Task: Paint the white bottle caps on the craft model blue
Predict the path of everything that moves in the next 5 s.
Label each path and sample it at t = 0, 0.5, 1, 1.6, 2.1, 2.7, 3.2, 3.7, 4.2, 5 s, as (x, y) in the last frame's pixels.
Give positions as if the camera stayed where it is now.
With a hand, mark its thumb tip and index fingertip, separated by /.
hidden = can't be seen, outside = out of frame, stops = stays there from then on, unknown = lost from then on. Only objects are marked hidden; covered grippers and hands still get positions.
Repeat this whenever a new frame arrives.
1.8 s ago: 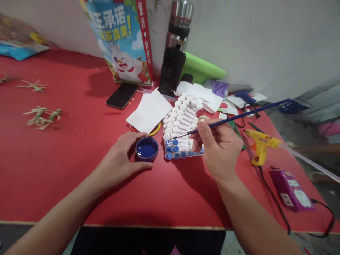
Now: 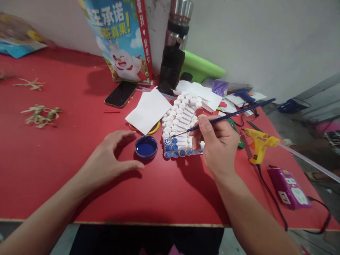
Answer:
small jar of blue paint: (146, 148) (145, 147) (148, 110) (146, 117) stops
long blue paintbrush: (223, 118) (219, 120) (207, 124) (209, 125) (211, 127) (208, 127) (207, 129) (209, 127) (212, 124) (212, 125)
left hand: (144, 158)/(136, 134) (153, 156)/(145, 138) (160, 122)/(148, 102) (159, 129)/(148, 110) stops
right hand: (200, 116)/(199, 125) (187, 124)/(189, 133) (179, 129)/(181, 137) (180, 129)/(181, 136) (179, 130)/(179, 138) (179, 131)/(178, 140) (177, 132)/(176, 141) (178, 131)/(179, 140) (181, 129)/(182, 138) (183, 128)/(183, 136)

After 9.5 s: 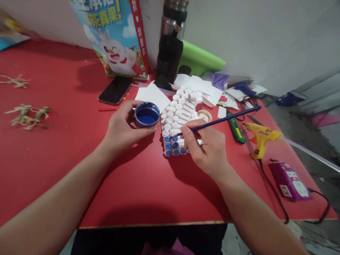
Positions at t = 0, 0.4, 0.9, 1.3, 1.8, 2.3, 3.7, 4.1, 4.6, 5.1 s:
small jar of blue paint: (147, 115) (146, 115) (147, 115) (147, 115) (147, 116) (148, 116) (160, 131) (160, 131) (158, 129) (150, 119)
long blue paintbrush: (216, 123) (221, 120) (214, 121) (219, 123) (215, 122) (217, 122) (233, 125) (228, 125) (242, 123) (239, 117)
left hand: (157, 128)/(148, 109) (157, 128)/(147, 108) (159, 128)/(147, 108) (158, 128)/(147, 109) (158, 128)/(147, 108) (158, 129)/(148, 109) (161, 139)/(168, 121) (161, 138)/(167, 120) (162, 137)/(165, 118) (158, 130)/(152, 108)
right hand: (182, 129)/(181, 136) (187, 128)/(186, 136) (183, 128)/(182, 137) (184, 126)/(183, 134) (183, 127)/(182, 135) (183, 127)/(183, 135) (189, 129)/(187, 134) (186, 130)/(185, 136) (195, 127)/(192, 133) (201, 117)/(199, 126)

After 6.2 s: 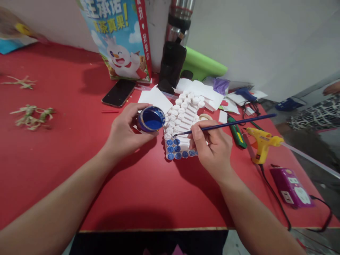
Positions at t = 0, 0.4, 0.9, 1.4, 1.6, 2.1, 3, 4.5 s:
long blue paintbrush: (225, 125) (231, 124) (232, 122) (229, 123) (229, 124) (226, 124) (225, 129) (228, 126)

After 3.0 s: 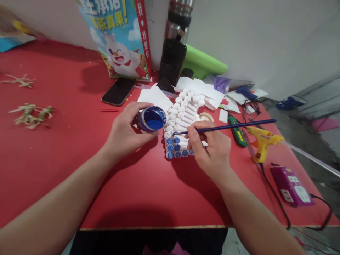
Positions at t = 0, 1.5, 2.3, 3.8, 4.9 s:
long blue paintbrush: (225, 127) (228, 124) (227, 124) stops
right hand: (188, 129)/(187, 135) (193, 127)/(192, 133) stops

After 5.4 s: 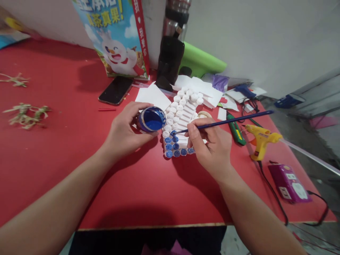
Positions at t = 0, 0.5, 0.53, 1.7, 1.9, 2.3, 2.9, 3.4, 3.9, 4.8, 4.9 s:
long blue paintbrush: (223, 123) (223, 122) (224, 123) (225, 121) (227, 121) (224, 123) (225, 123) (224, 125) (222, 124) (230, 120) (230, 120)
right hand: (190, 126)/(189, 131) (190, 126)/(189, 132) (190, 126)/(189, 132) (193, 124)/(192, 129) (193, 124)/(192, 130) (190, 127)/(188, 131) (190, 127)/(189, 132) (189, 128)/(188, 135) (188, 128)/(187, 135) (197, 122)/(196, 128) (196, 122)/(195, 129)

